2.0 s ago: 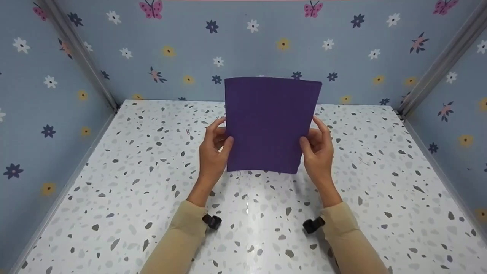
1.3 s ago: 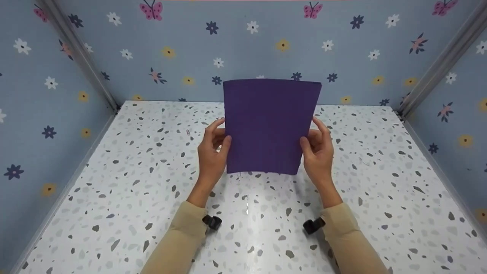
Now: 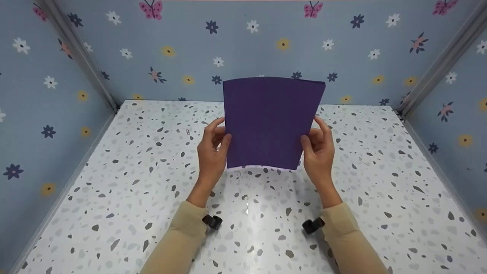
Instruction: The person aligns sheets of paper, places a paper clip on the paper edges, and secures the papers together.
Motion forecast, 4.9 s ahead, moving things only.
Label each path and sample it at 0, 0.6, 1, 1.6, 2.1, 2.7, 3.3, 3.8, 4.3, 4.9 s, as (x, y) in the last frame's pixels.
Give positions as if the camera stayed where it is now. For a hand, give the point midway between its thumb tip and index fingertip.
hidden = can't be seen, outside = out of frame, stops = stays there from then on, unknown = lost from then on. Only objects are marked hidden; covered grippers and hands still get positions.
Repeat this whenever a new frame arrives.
stack of purple paper sheets: (269, 122) (268, 125) (267, 127) (267, 128) (268, 128) (267, 129) stops
right hand: (304, 123) (301, 125) (302, 124) (304, 122) (308, 115) (311, 88) (292, 81) (263, 89) (244, 94) (235, 95)

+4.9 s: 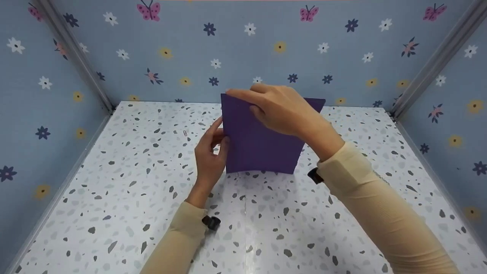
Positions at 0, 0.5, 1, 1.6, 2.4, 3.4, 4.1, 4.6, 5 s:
right hand: (234, 96) (232, 98) (231, 98) (231, 99) (232, 98) (244, 96) (250, 95) (255, 95) (262, 94)

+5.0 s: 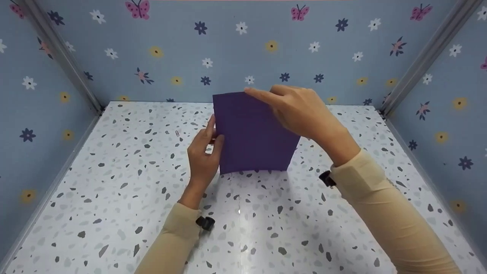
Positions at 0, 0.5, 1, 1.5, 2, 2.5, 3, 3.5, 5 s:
right hand: (255, 93) (262, 93) (268, 92) (273, 91) (277, 92) (280, 93) (285, 94) (291, 95) (302, 98)

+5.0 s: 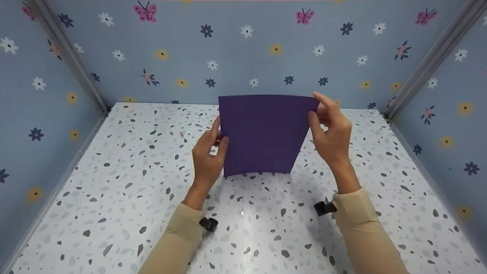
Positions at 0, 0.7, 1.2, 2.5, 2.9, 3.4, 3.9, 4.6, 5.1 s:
right hand: (306, 101) (309, 103) (310, 106) (306, 117) (305, 119) (302, 120) (301, 121) (299, 122) (298, 123)

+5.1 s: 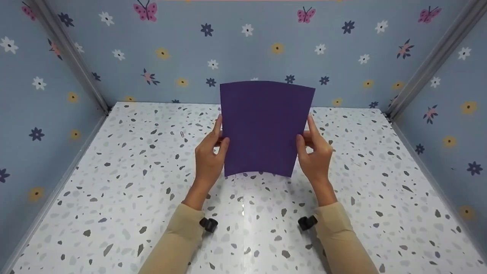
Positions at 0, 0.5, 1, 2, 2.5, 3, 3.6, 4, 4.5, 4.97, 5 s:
stack of purple paper sheets: (263, 127) (263, 126) (263, 125) (262, 124) (262, 124) (261, 128) (261, 131) (261, 133) (261, 135) stops

